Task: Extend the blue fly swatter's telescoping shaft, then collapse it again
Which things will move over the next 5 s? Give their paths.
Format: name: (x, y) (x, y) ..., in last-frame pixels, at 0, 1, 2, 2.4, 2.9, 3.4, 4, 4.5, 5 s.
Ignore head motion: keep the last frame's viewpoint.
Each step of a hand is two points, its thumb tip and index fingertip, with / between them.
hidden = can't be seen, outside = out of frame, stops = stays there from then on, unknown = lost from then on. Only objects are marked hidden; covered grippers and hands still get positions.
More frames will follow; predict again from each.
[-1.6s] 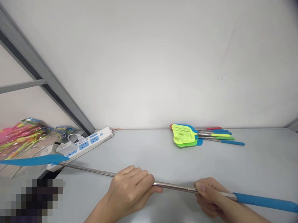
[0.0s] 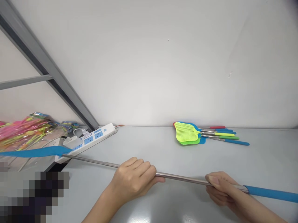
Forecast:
blue telescoping fly swatter: (146, 172) (152, 172) (133, 160) (133, 160) (136, 163) (134, 166) stops
left hand: (160, 176)/(148, 178) (163, 177)/(150, 177) (180, 175)/(163, 173) (172, 171)/(156, 171) (170, 172)/(155, 171) (168, 173)/(153, 173) (165, 171)/(152, 171) stops
right hand: (208, 175)/(224, 194) (211, 176)/(227, 197) (190, 168)/(205, 187) (193, 166)/(207, 183) (196, 167)/(212, 185) (202, 168)/(218, 186) (210, 168)/(225, 183) (215, 167)/(229, 181) (220, 167)/(234, 180)

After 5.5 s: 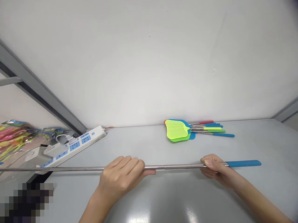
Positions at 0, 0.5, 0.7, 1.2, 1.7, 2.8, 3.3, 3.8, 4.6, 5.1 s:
blue telescoping fly swatter: (119, 168) (118, 167) (119, 167) (118, 166) (112, 165) (120, 174) (155, 157) (171, 163) (212, 167) (228, 177)
left hand: (149, 169)/(136, 171) (145, 168)/(132, 171) (141, 168)/(130, 169) (141, 167)/(129, 168) (141, 164)/(135, 164) (168, 175)/(164, 171) (141, 160)/(137, 158) (152, 167)/(155, 160) (143, 163)/(154, 158) (161, 177)/(166, 172)
right hand: (204, 161)/(217, 171) (205, 162)/(217, 171) (205, 161)/(217, 171) (204, 161)/(216, 170) (202, 163)/(208, 174) (193, 166)/(187, 173) (207, 150)/(205, 154) (188, 167)/(182, 161) (192, 162)/(186, 160) (183, 170)/(175, 170)

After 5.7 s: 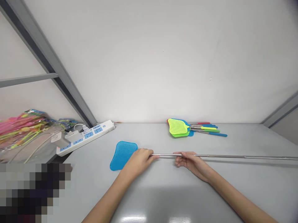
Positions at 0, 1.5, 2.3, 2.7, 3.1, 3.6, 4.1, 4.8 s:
blue telescoping fly swatter: (218, 156) (212, 160) (212, 155) (207, 154) (197, 151) (196, 156) (198, 157) (199, 159)
left hand: (158, 155)/(152, 162) (165, 163)/(158, 169) (167, 163)/(160, 169) (164, 159)/(158, 164) (160, 155)/(154, 162) (160, 157)/(153, 163) (163, 159)/(156, 165) (164, 160)/(158, 166)
right hand: (184, 152)/(176, 155) (182, 158)/(172, 160) (182, 157)/(178, 160) (182, 149)/(184, 168) (172, 147)/(176, 163) (172, 150)/(174, 166) (172, 152)/(176, 168) (171, 153)/(176, 172)

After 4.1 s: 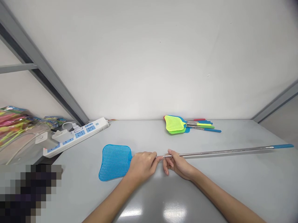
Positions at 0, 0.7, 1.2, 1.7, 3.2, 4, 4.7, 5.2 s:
blue telescoping fly swatter: (195, 154) (195, 156) (197, 158) (197, 157) (222, 146) (218, 140) (216, 141) (218, 144)
left hand: (160, 157)/(153, 163) (161, 159)/(154, 164) (163, 159)/(157, 166) (164, 161)/(158, 167) (141, 136)/(141, 135) (144, 142)/(150, 141) (147, 140)/(150, 141) (150, 144)/(143, 135)
right hand: (169, 150)/(173, 166) (168, 151)/(173, 169) (167, 152)/(172, 171) (165, 153)/(171, 174) (183, 140)/(188, 152) (187, 137)/(189, 148) (203, 133)/(207, 142) (205, 136)/(207, 146)

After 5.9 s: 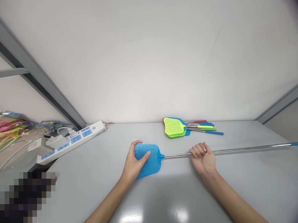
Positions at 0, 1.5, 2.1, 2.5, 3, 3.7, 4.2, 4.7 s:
left hand: (149, 152)/(143, 143) (150, 152)/(143, 142) (155, 160)/(155, 145) (162, 172)/(160, 149) (165, 182)/(162, 152) (164, 182)/(157, 149) (163, 182)/(154, 148) (162, 180)/(155, 149)
right hand: (203, 141)/(205, 152) (201, 146)/(205, 155) (203, 148)/(205, 156) (202, 148)/(205, 156) (201, 147)/(204, 155) (200, 147)/(203, 154) (200, 147)/(203, 154) (200, 144)/(204, 152)

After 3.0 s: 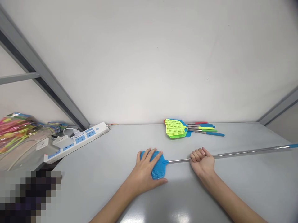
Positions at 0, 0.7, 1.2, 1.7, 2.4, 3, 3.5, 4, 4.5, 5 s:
left hand: (166, 182)/(163, 152) (165, 182)/(159, 149) (164, 182)/(155, 148) stops

